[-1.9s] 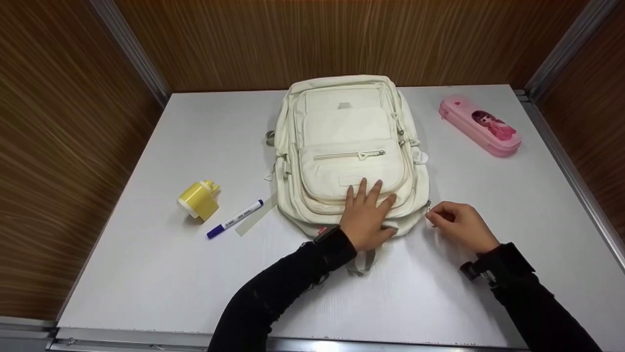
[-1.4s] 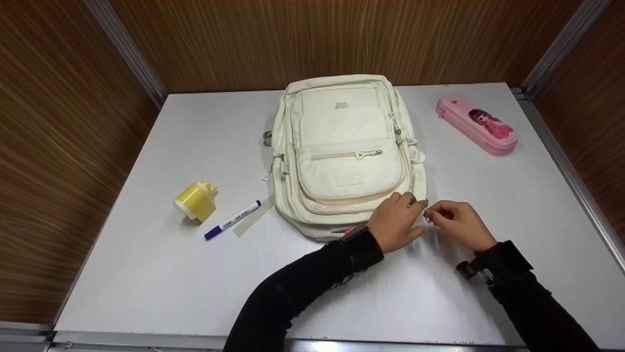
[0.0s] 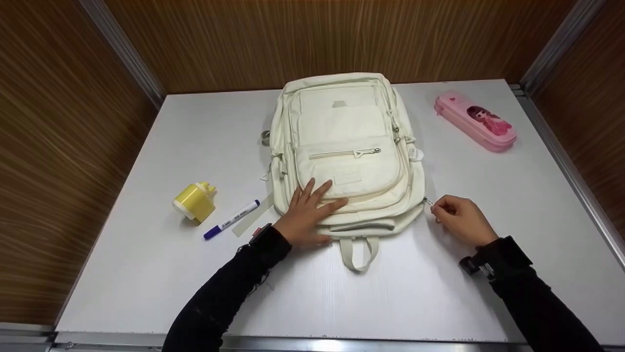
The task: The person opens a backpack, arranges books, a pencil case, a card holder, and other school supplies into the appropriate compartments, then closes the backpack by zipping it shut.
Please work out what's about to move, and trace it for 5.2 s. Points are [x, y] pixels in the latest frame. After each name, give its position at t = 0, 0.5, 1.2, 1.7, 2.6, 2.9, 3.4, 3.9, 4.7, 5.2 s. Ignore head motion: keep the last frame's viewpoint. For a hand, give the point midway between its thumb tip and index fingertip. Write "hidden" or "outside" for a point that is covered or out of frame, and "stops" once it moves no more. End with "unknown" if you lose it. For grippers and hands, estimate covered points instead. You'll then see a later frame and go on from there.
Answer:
left hand: [344, 219] [360, 220] unknown
right hand: [436, 209] [445, 199] [442, 199] [434, 205] [434, 201] [435, 199] [437, 188] [440, 175] [446, 167] [444, 173]

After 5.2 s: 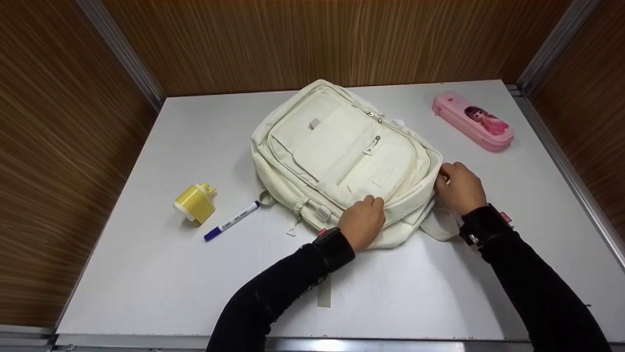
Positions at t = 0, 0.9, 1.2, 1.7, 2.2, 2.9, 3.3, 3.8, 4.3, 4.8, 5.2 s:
left hand: [384, 210] [436, 187] [429, 188] [424, 182] [427, 193] [450, 177] [451, 174] [453, 172] [451, 175] [444, 186] [433, 203]
right hand: [442, 174] [445, 174] [444, 177] [441, 182] [450, 175] [452, 176] [453, 177] [451, 157] [443, 156] stops

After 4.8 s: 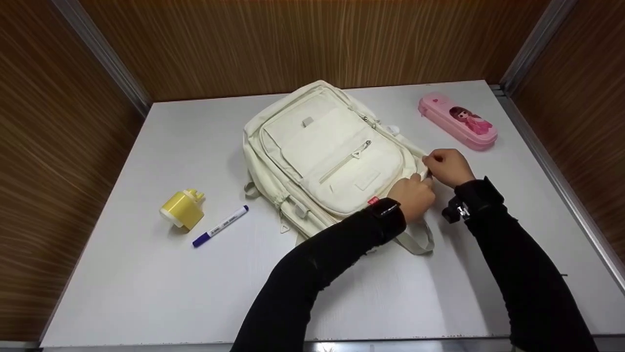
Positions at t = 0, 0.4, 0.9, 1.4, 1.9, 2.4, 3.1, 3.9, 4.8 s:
left hand: [428, 194] [414, 210] [389, 227] [355, 241] [340, 248] [327, 256] [329, 250] [307, 240] [274, 229]
right hand: [431, 161] [433, 161] [433, 161] [433, 160] [433, 161] [432, 162] [394, 183] [348, 230] [332, 234]

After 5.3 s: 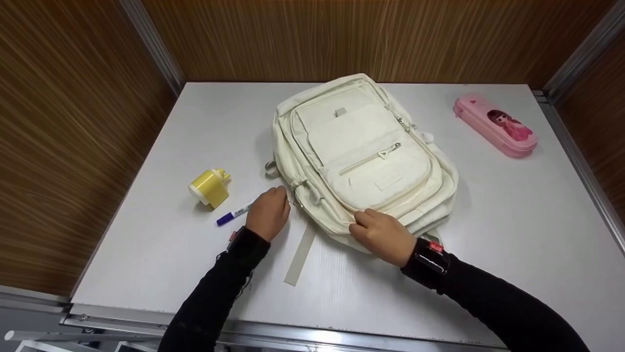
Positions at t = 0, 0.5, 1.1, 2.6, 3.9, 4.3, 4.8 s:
left hand: [289, 198] [288, 187] [314, 188] [336, 219] [308, 209] [307, 208] [321, 209]
right hand: [364, 228] [363, 229] [378, 213] [455, 174] [444, 211] [443, 210] [454, 166]

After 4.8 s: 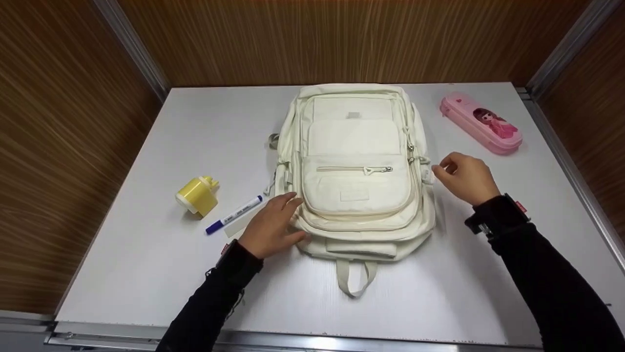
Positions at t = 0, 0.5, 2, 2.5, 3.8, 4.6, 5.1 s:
left hand: [311, 216] [336, 210] [348, 214] [349, 219] [351, 216] [361, 229] [364, 226]
right hand: [442, 166] [425, 137] [433, 149] [429, 165] [431, 194] [438, 194] [434, 214]

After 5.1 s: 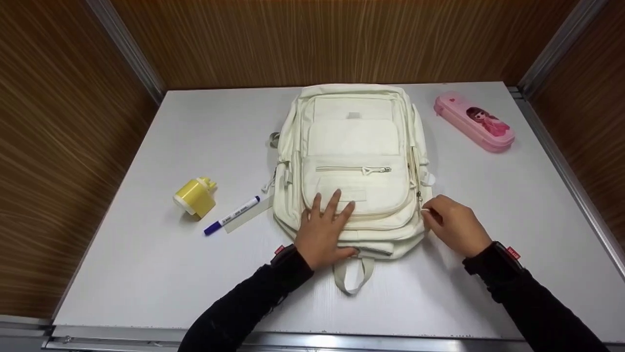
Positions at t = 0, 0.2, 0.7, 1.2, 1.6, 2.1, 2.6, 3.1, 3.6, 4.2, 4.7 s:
right hand: [429, 211] [425, 218] [409, 233] [377, 239] [360, 237] [344, 239] [356, 241] [373, 242] [360, 242] [327, 238] [314, 237]

